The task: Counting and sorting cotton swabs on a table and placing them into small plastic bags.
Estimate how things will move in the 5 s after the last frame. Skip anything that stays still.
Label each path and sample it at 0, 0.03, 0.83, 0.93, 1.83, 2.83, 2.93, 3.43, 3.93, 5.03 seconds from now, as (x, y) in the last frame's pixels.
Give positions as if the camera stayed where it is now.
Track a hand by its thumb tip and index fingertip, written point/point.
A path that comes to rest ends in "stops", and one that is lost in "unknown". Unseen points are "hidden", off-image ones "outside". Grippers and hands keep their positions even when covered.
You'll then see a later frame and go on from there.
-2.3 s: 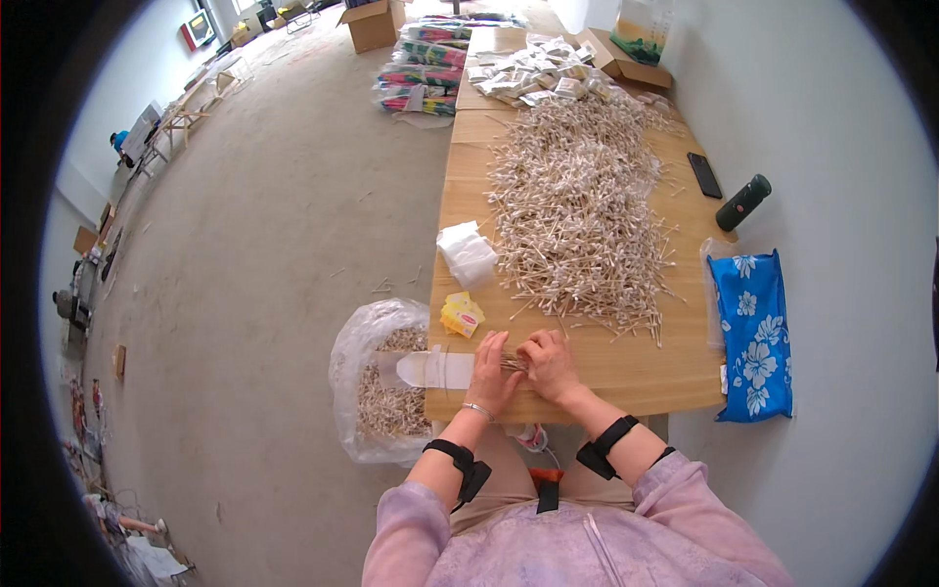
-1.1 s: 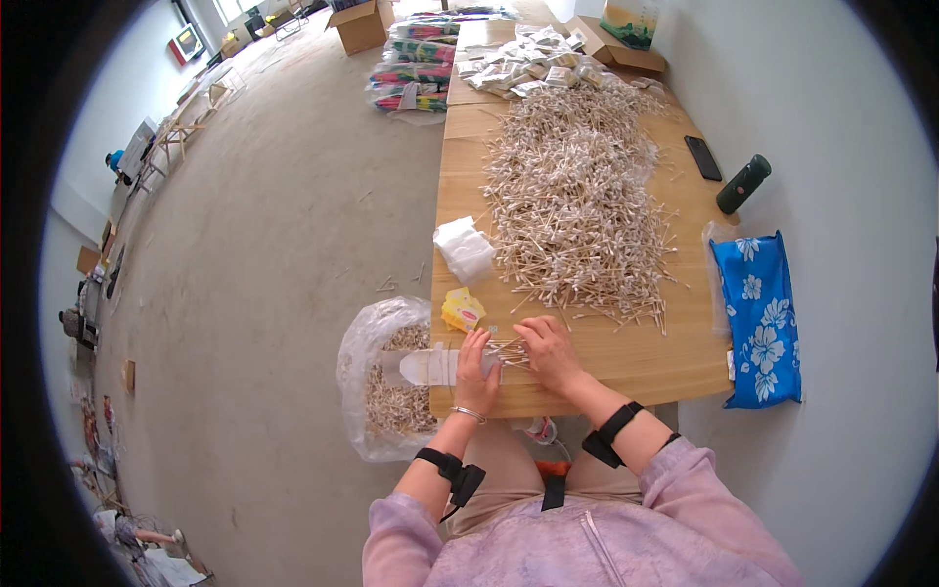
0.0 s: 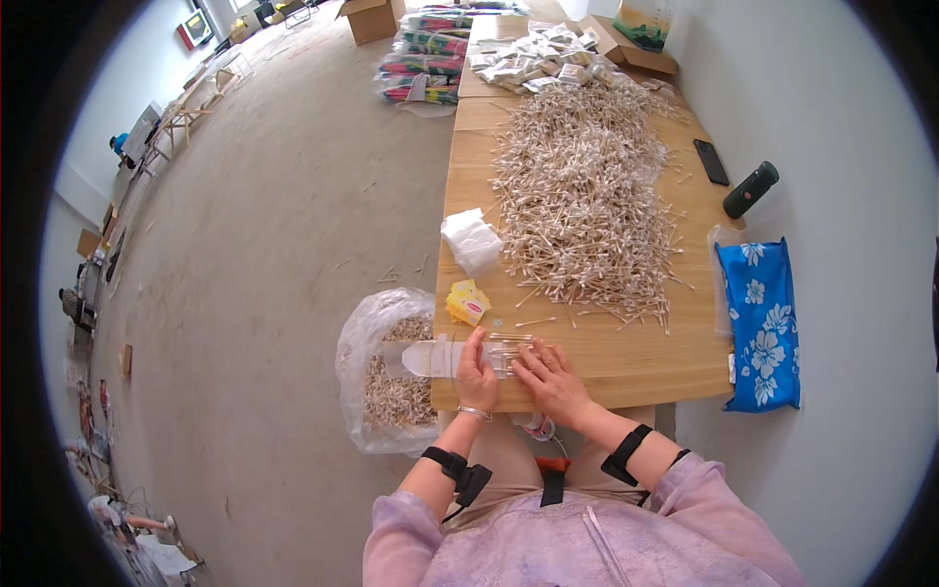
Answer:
left hand: (484, 361)/(480, 331) (483, 362)/(480, 332) (493, 362)/(488, 332) (493, 362)/(488, 332) (488, 362)/(481, 334) (488, 358)/(483, 335) (490, 357)/(485, 338) (504, 343)/(504, 335) (481, 342)/(481, 344) (512, 347)/(508, 343)
right hand: (531, 386)/(516, 363) (531, 386)/(516, 364) (516, 371)/(529, 328) (520, 369)/(531, 329) (521, 354)/(524, 347) (531, 346)/(533, 343) (532, 347)/(530, 342) (519, 354)/(515, 350) (520, 342)/(520, 336) (528, 356)/(531, 352)

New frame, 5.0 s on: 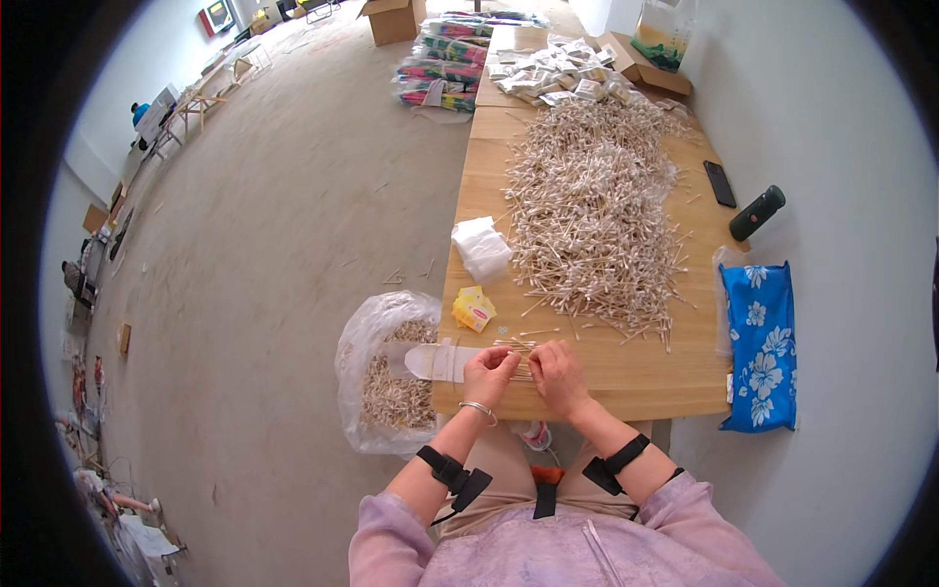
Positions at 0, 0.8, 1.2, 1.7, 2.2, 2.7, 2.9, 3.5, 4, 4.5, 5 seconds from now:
left hand: (517, 354)/(512, 350) (504, 350)/(508, 350) (497, 350)/(500, 355) (388, 394)/(374, 388) (466, 365)/(476, 359) (499, 376)/(502, 379) (500, 383)/(503, 387) (413, 395)/(416, 390) (515, 385)/(501, 334) (520, 384)/(505, 332) (538, 387)/(530, 341)
right hand: (532, 364)/(535, 360) (523, 365)/(522, 364) (520, 366)/(518, 364) (550, 352)/(547, 351) (501, 380)/(497, 379) (508, 393)/(509, 397) (514, 394)/(510, 404) (527, 387)/(532, 381) (538, 363)/(542, 349) (535, 359)/(535, 350) (559, 357)/(560, 344)

